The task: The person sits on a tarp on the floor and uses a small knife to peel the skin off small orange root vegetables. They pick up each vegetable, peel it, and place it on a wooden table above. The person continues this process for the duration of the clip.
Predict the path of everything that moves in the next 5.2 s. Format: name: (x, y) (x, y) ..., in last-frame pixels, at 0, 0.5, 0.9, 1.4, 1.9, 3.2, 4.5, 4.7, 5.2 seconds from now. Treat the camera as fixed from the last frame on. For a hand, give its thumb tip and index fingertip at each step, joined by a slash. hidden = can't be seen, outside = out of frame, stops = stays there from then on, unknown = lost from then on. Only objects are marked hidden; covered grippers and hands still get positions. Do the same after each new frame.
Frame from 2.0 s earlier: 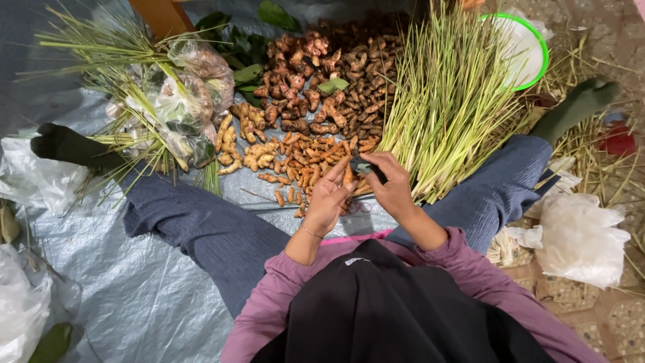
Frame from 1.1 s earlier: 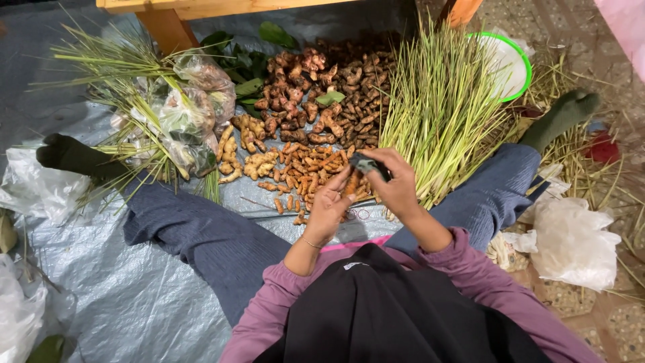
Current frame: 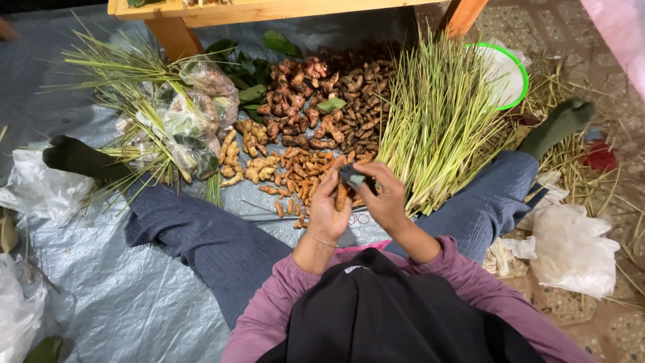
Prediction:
small grey-green cloth: (356, 178) (360, 177) (356, 189) (353, 192) (350, 195) (361, 181) (346, 204) (360, 180) (362, 170)
long orange turmeric root: (342, 195) (343, 194) (340, 197) (337, 194) (340, 187) (344, 181) (338, 180) (338, 186) (343, 174)
left hand: (335, 172)/(342, 159) (344, 173)/(344, 165) (338, 169)/(348, 160) (307, 170)/(344, 162) (330, 166)/(341, 159) (345, 169)/(349, 157) (303, 177)/(336, 153) (315, 172)/(338, 154) (345, 172)/(349, 157)
right hand: (354, 181)/(354, 167) (361, 178)/(358, 163) (358, 190)/(354, 176) (354, 192)/(346, 179) (351, 195)/(343, 183) (359, 180)/(361, 170) (344, 206)/(338, 195) (356, 184)/(352, 170) (362, 174)/(357, 160)

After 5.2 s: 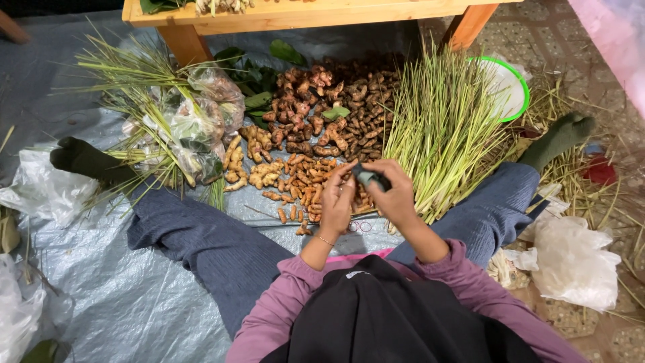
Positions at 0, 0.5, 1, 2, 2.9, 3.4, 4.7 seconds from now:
small grey-green cloth: (367, 177) (368, 175) (377, 175) (376, 174) (374, 180) (368, 185) (385, 170)
long orange turmeric root: (348, 182) (347, 186) (356, 186) (354, 184) (355, 180) (354, 195) (362, 178)
left hand: (350, 180)/(354, 164) (358, 189)/(354, 168) (358, 190)/(361, 174) (365, 193)/(352, 178) (350, 187)/(353, 167) (345, 185)/(358, 173) (356, 192)/(359, 187)
right hand: (366, 181)/(361, 168) (366, 179)/(364, 165) (369, 179)/(374, 167) (368, 177)/(375, 165) (368, 179)/(374, 171) (361, 185)/(368, 177) (376, 173)/(389, 165)

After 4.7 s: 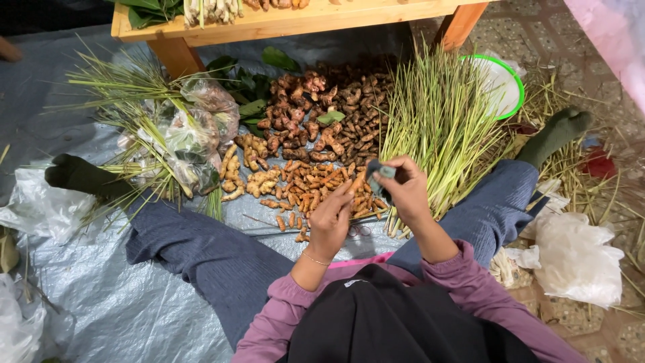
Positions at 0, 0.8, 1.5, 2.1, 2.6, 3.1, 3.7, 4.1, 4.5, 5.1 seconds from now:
small grey-green cloth: (379, 175) (369, 184) (362, 178) (350, 210) (352, 204) (349, 210) (359, 196) (362, 206) (363, 214) (370, 212)
long orange turmeric root: (356, 185) (345, 194) (339, 172) (315, 19) outside outside hidden hidden hidden hidden
left hand: (351, 199)/(353, 194) (340, 187)/(339, 175) (343, 180)/(335, 162) (313, 23)/(312, 17) outside (302, 83)/(297, 81) (316, 218)/(286, 198) (320, 207)/(313, 180) (292, 212)/(284, 204) (311, 251)/(296, 232)
right hand: (370, 179)/(382, 170) (363, 187)/(371, 175) (357, 183)/(363, 171) (352, 209)/(346, 201) (347, 207)/(344, 194) (350, 209)/(342, 197) (355, 198)/(353, 187) (356, 210)/(357, 200) (359, 213)/(362, 204) (365, 210)/(368, 201)

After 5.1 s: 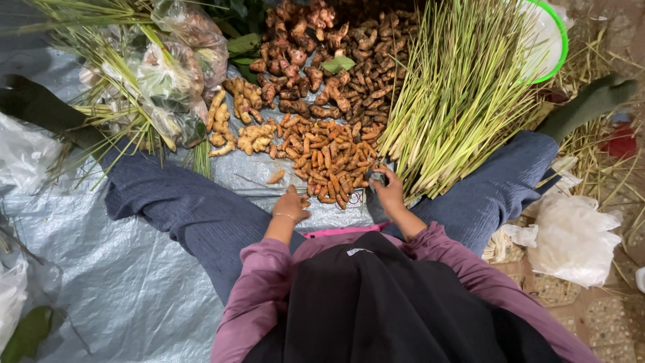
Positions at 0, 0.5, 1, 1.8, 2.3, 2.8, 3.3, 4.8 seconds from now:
small grey-green cloth: (376, 182) (374, 180) (376, 184) (363, 162) (377, 167) (358, 204) (359, 209) (363, 179)
small orange turmeric root: hidden hidden hidden (344, 166) (343, 173) (336, 176) (339, 177) (347, 183)
left hand: (309, 217)/(294, 195) (315, 177)/(317, 167) (341, 162)/(346, 142) (346, 173)/(342, 158) (341, 177)/(343, 159) (328, 170)/(326, 151) (336, 173)/(336, 158) (344, 184)/(346, 167)
right hand: (371, 180)/(375, 170) (369, 181)/(373, 169) (371, 186)/(371, 173) (353, 167)/(361, 151) (372, 171)/(373, 155) (365, 203)/(345, 198) (351, 205)/(336, 200) (358, 179)/(356, 174)

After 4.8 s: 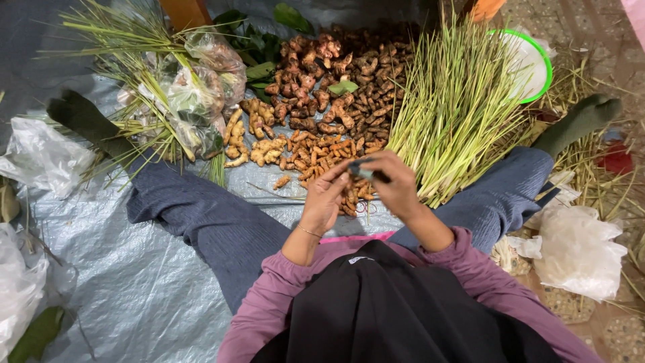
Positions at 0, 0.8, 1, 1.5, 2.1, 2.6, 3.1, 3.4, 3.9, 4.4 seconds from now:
small grey-green cloth: (364, 171) (361, 176) (373, 161) (373, 165) (370, 180) (362, 188) (373, 175) (363, 187) (366, 178) (381, 169)
small orange turmeric root: (350, 177) (353, 164) (360, 173) (360, 173) (358, 176) (355, 171) (358, 171) (349, 167) (351, 180) (358, 180)
left hand: (347, 177)/(348, 163) (348, 176)/(346, 156) (362, 186)/(354, 160) (360, 185)/(358, 159) (358, 186)/(352, 161) (353, 181)/(351, 159) (359, 181)/(358, 162) (346, 175)/(344, 157) (358, 186)/(360, 173) (351, 182)/(355, 171)
right hand: (359, 172)/(357, 166) (361, 178)/(357, 173) (369, 163)/(372, 154) (369, 165)/(372, 158) (368, 181)/(369, 175) (357, 189)/(358, 182) (366, 177)/(370, 170) (357, 191)/(353, 182) (361, 182)/(357, 174) (374, 172)/(379, 165)

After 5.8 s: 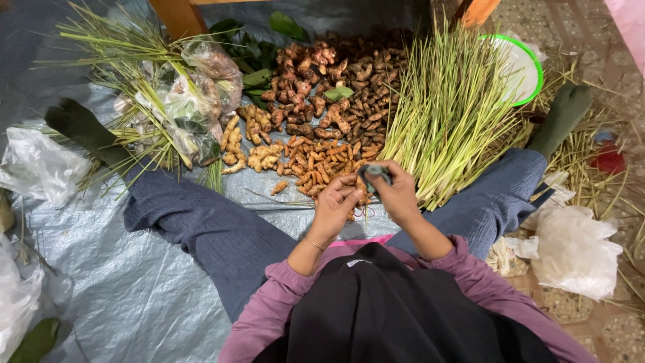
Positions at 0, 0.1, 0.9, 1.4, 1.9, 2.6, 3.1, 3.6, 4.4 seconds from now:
small grey-green cloth: (374, 175) (380, 170) (366, 185) (379, 172) (391, 164) (391, 169) (383, 173) (377, 179) (380, 175)
left hand: (360, 191)/(358, 174) (359, 190)/(357, 172) (356, 189)/(346, 178) (356, 186)/(349, 175) (354, 187)/(346, 179) (360, 187)/(351, 179) (355, 187)/(362, 183) (361, 187)/(362, 183) (360, 185)/(361, 188)
right hand: (367, 174)/(368, 166) (375, 163)/(376, 161) (358, 186)/(351, 174) (377, 162)/(367, 162) (382, 168)/(386, 151) (389, 157)/(385, 157) (378, 167)/(373, 160) (378, 175)/(374, 162) (378, 169)/(368, 153)

